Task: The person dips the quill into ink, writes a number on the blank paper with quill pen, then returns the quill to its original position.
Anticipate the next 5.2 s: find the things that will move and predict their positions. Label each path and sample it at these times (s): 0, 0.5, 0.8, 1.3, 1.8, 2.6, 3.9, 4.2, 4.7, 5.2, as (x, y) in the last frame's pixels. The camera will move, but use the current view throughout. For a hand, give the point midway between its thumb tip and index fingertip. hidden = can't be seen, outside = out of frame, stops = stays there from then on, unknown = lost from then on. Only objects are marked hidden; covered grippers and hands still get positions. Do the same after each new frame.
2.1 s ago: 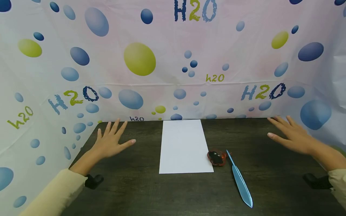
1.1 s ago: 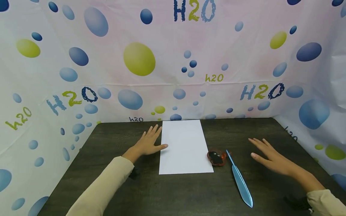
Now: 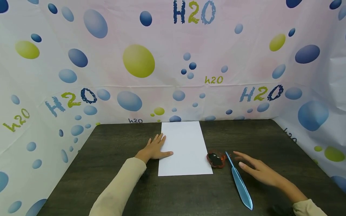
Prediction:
blue feather quill pen: (239, 181) (239, 181) (239, 181) (238, 182) (232, 180) (248, 162) (239, 144) (235, 144) stops
right hand: (237, 158) (232, 159) (231, 163) (231, 165) (229, 166) (233, 156) (222, 157) (221, 158) stops

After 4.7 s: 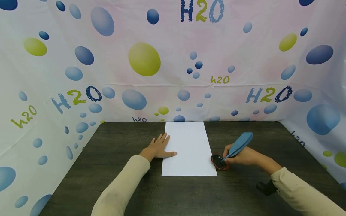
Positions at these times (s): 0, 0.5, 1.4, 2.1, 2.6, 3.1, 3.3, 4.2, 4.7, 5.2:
blue feather quill pen: (238, 146) (241, 147) (243, 147) (243, 147) (243, 147) (244, 141) (242, 139) (222, 126) (214, 124) (208, 125)
right hand: (225, 161) (225, 161) (226, 161) (226, 161) (225, 161) (224, 152) (221, 148) (202, 131) (197, 128) (193, 130)

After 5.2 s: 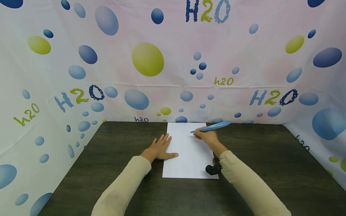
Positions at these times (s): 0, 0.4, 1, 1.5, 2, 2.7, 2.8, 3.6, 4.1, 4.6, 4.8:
blue feather quill pen: (210, 127) (210, 128) (208, 129) (208, 129) (208, 129) (205, 130) (205, 130) (202, 133) (203, 135) (206, 136) (208, 136)
right hand: (195, 131) (195, 133) (195, 133) (195, 134) (195, 135) (193, 137) (192, 137) (190, 143) (190, 147) (194, 150) (196, 151)

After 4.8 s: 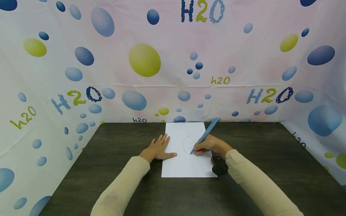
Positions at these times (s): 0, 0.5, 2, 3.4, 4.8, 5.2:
blue feather quill pen: (205, 135) (208, 135) (211, 130) (202, 134) (232, 128) (244, 133)
right hand: (194, 150) (198, 149) (199, 139) (189, 146) (215, 134) (225, 138)

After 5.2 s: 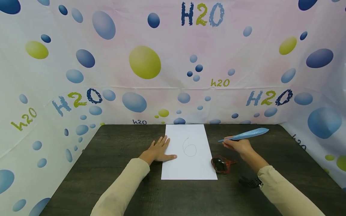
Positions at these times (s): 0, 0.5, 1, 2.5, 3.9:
blue feather quill pen: (244, 135) (255, 146) (256, 158) (249, 183) (246, 186)
right hand: (225, 140) (232, 149) (235, 155) (238, 165) (237, 168)

